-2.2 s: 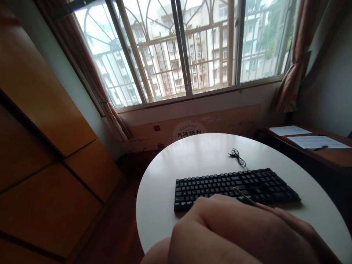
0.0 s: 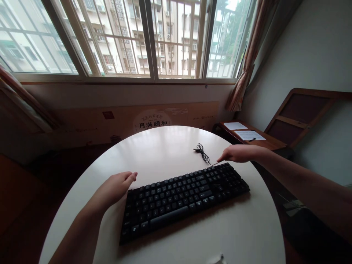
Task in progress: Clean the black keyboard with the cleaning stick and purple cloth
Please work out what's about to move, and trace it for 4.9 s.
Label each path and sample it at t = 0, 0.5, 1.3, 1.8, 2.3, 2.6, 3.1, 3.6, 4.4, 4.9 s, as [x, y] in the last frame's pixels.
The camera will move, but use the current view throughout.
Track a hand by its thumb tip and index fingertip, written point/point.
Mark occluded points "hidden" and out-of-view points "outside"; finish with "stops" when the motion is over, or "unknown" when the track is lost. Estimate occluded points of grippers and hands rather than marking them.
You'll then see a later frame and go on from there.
toothbrush-like cleaning stick: [219, 161] [167, 168] [143, 184] [163, 178] [196, 169] [216, 162] [206, 156] [151, 175] [118, 225] [123, 209]
left hand: [137, 175]/[135, 183] [127, 191]/[125, 196] [132, 198]/[129, 199] [133, 197]/[129, 199] [134, 195]/[129, 197] [134, 194]/[128, 197] [133, 195]/[128, 198] [126, 196]/[126, 197] [108, 176]/[110, 180] [109, 176]/[109, 181]
right hand: [225, 161]/[217, 162] [176, 167]/[166, 169] [148, 182]/[139, 186] [171, 175]/[163, 179] [204, 165]/[194, 169] [222, 159]/[215, 163] [214, 155]/[206, 157] [156, 172]/[153, 176] [121, 216]/[121, 225] [123, 204]/[126, 209]

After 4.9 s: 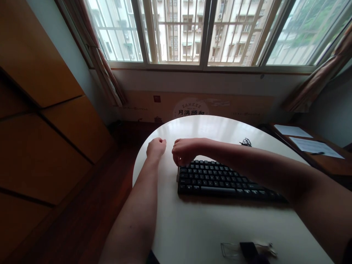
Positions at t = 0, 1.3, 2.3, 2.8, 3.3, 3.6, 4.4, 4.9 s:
toothbrush-like cleaning stick: [179, 166] [201, 196] [316, 208] [276, 179] [198, 147] [186, 144] [189, 147] [189, 146]
left hand: [166, 141]/[164, 145] [198, 153]/[196, 155] [202, 155]/[198, 159] [189, 145]/[186, 151] [181, 140]/[179, 148] [190, 144]/[189, 150] [182, 142]/[180, 151] [188, 158]/[183, 161]
right hand: [180, 162]/[181, 167] [215, 204]/[196, 195] [335, 219]/[299, 204] [302, 189]/[273, 177] [203, 144]/[198, 146] [190, 140]/[185, 141] [186, 143]/[187, 148] [185, 144]/[187, 149]

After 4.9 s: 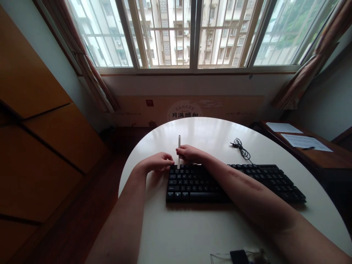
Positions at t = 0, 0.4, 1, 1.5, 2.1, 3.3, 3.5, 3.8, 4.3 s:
toothbrush-like cleaning stick: [179, 151] [181, 145] [179, 147] [179, 147] [203, 143] [218, 139] [222, 144] [218, 146] [220, 140]
left hand: [176, 165]/[173, 167] [175, 165]/[172, 168] [175, 165]/[172, 168] [175, 165]/[172, 167] [178, 160]/[173, 166] [184, 154]/[179, 163] stops
right hand: [175, 150]/[177, 154] [177, 143]/[178, 148] [176, 146]/[178, 150] [176, 145]/[177, 150] [198, 140]/[200, 145] [215, 139]/[216, 143] [220, 146]/[220, 148] [216, 148]/[217, 151] [216, 142]/[218, 144]

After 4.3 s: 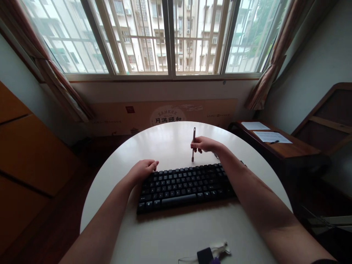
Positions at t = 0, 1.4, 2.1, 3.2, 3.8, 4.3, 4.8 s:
toothbrush-like cleaning stick: [194, 144] [225, 134] [194, 166] [154, 176] [204, 167] [258, 160] [245, 158]
left hand: [159, 162]/[155, 172] [159, 162]/[155, 171] [178, 169]/[176, 175] [145, 152]/[150, 163] [163, 169]/[160, 172] [163, 168]/[160, 171] [162, 166]/[159, 171]
right hand: [190, 147]/[193, 149] [218, 136]/[217, 138] [192, 164]/[189, 164] [164, 178]/[156, 177] [213, 168]/[206, 167] [264, 160]/[258, 158] [258, 160]/[246, 153]

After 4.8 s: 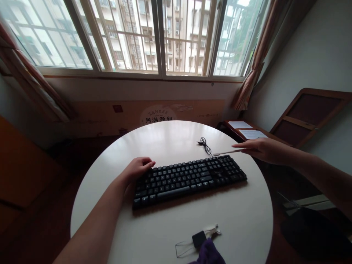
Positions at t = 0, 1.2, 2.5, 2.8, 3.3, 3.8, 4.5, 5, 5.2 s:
toothbrush-like cleaning stick: [231, 152] [173, 202] [264, 172] [245, 162] [243, 162] [267, 185] [194, 212] [194, 231] [199, 225]
purple cloth: [208, 254] [208, 254] [208, 254] [208, 254] [208, 254] [208, 254] [208, 254] [208, 254] outside
left hand: [156, 163]/[152, 169] [152, 163]/[151, 168] [149, 153]/[146, 159] [149, 153]/[146, 158] [148, 154]/[145, 159] [149, 154]/[145, 159] [150, 155]/[147, 159] [150, 157]/[147, 161] [152, 159]/[148, 163]
right hand: [242, 152]/[232, 147] [186, 200]/[171, 203] [281, 182]/[268, 172] [253, 166]/[246, 162] [250, 166]/[242, 162] [281, 189]/[270, 185] [210, 216]/[204, 212] [205, 232]/[198, 221] outside

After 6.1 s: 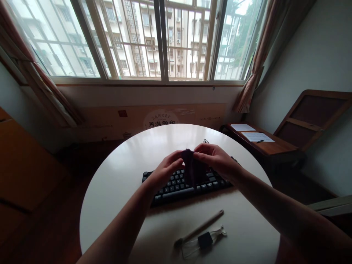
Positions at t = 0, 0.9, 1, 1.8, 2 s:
purple cloth: [193, 167] [191, 165] [193, 170] [193, 174] [189, 175]
left hand: [184, 159]/[189, 156] [168, 156]/[171, 162] [175, 154]/[183, 155] [193, 175]/[194, 175] [192, 164]/[194, 166]
right hand: [195, 156]/[194, 157] [209, 148]/[207, 152] [208, 150]/[206, 154] [208, 151]/[207, 153] [209, 148]/[204, 147]

